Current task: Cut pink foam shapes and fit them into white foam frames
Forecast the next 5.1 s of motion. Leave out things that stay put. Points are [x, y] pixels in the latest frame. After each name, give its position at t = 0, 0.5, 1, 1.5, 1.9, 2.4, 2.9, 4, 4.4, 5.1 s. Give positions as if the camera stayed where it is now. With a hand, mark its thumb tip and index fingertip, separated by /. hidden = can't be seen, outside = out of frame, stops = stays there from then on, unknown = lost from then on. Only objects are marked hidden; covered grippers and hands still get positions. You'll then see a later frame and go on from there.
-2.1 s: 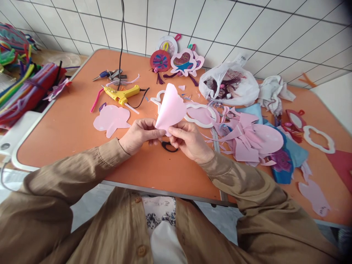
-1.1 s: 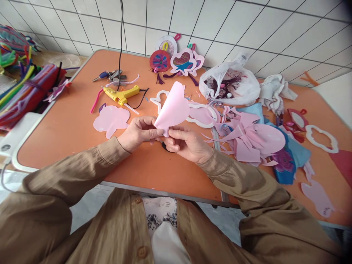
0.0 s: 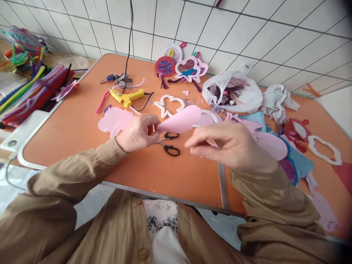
pink flower-shaped foam cutout: [181, 120] [184, 117] [173, 118] [172, 124] [169, 140] [168, 145] [170, 146] [170, 148] [173, 152] [173, 153]
left hand: [159, 132]/[157, 134] [166, 133]/[167, 134] [171, 137]/[172, 127] [175, 135]/[169, 130] [178, 131]/[167, 134] [181, 135]/[164, 141] [181, 138]/[161, 143] [183, 135]/[162, 144] [185, 140]/[162, 147] [182, 137]/[162, 145]
right hand: [185, 151]/[182, 151] [173, 131]/[170, 132] [174, 128]/[178, 125] [173, 128]/[175, 129] [172, 128]/[173, 126] [171, 131]/[171, 135] stops

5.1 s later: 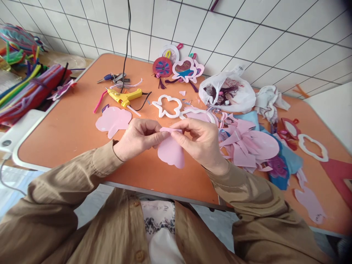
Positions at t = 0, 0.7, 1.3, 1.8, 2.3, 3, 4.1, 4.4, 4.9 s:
pink flower-shaped foam cutout: [171, 150] [171, 150] [172, 152] [170, 149] [170, 151] [169, 147] [156, 141] [153, 145] [152, 147]
black-handled scissors: hidden hidden hidden hidden hidden hidden [173, 141] [180, 120] [174, 134]
left hand: [180, 135]/[161, 143] [177, 134]/[160, 142] [175, 136]/[162, 143] [171, 133]/[156, 145] [172, 135]/[158, 143] [173, 133]/[164, 138] [160, 117]/[153, 127] [164, 123]/[153, 134] [169, 126]/[157, 136]
right hand: [169, 130]/[166, 135] [170, 130]/[166, 133] [171, 131]/[167, 134] [174, 133]/[166, 136] [170, 131]/[167, 131] [171, 129]/[173, 135] [174, 140]/[167, 133] [180, 133]/[170, 120] [182, 145]/[167, 138]

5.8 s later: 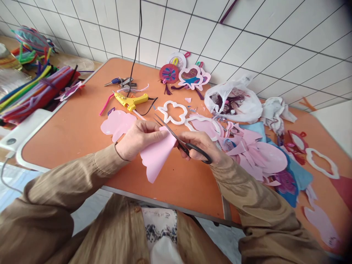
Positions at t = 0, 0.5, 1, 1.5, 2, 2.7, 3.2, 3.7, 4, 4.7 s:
pink flower-shaped foam cutout: [157, 155] [157, 155] [156, 155] [154, 155] [152, 156] [151, 158] [150, 157] [154, 152] [158, 149] [168, 132]
black-handled scissors: [182, 144] [182, 144] [182, 144] [184, 144] [189, 146] [194, 148] [194, 142] [176, 151] stops
left hand: [174, 135]/[161, 142] [174, 135]/[160, 142] [175, 135]/[162, 141] [175, 137]/[163, 140] [173, 140]/[163, 142] [170, 148]/[164, 146] [168, 148]/[163, 146] [170, 137]/[162, 138] [173, 136]/[163, 140] [161, 114]/[167, 131]
right hand: [188, 154]/[174, 148] [186, 155]/[174, 148] [185, 156]/[174, 149] [185, 156]/[175, 150] [187, 158]/[179, 151] [193, 160]/[185, 153] [188, 154]/[182, 145] [177, 149]/[175, 150] [177, 151]/[170, 146] [183, 124]/[188, 129]

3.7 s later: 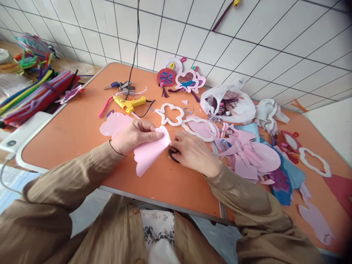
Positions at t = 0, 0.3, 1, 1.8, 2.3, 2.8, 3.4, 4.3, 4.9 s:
pink flower-shaped foam cutout: [151, 152] [155, 149] [164, 132] [159, 131] [161, 139] stops
black-handled scissors: [173, 151] [171, 149] [171, 149] [171, 151] [191, 124] [200, 129] [200, 132] stops
left hand: [166, 137]/[159, 139] [168, 136]/[160, 140] [158, 115]/[163, 132] [160, 126]/[155, 124] [162, 133]/[158, 130] stops
right hand: [174, 150]/[172, 151] [174, 152]/[167, 147] [178, 125]/[183, 129] [173, 150]/[171, 149] [187, 134]/[181, 126] [199, 137]/[192, 136] [200, 141]/[191, 137] stops

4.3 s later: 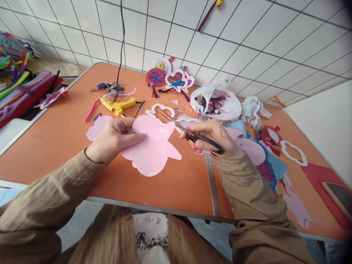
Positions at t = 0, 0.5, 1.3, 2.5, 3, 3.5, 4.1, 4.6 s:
pink flower-shaped foam cutout: [150, 146] [149, 145] [150, 145] [149, 143] [152, 152] [165, 120] [160, 126] [162, 125]
black-handled scissors: [189, 133] [189, 134] [189, 134] [166, 157] [164, 155] [160, 151] stops
left hand: [151, 136]/[146, 135] [150, 135]/[145, 134] [150, 135]/[146, 134] [151, 137]/[145, 134] [158, 149]/[154, 140] [152, 125]/[152, 130] [150, 125]/[147, 132] [159, 136]/[153, 137]
right hand: [189, 144]/[181, 139] [188, 144]/[180, 139] [188, 144]/[180, 139] [167, 148]/[169, 149] [166, 135]/[164, 140] [167, 127]/[170, 125] [164, 133]/[169, 135] [166, 132]/[171, 134]

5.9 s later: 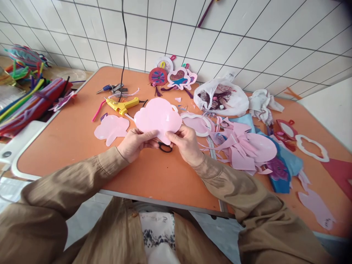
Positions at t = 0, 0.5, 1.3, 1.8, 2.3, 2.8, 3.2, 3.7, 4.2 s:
pink flower-shaped foam cutout: [158, 119] [157, 121] [150, 115] [151, 119] [149, 118] stops
right hand: [162, 132]/[169, 137] [163, 130]/[167, 139] [162, 138]/[166, 132] [162, 136]/[164, 131] stops

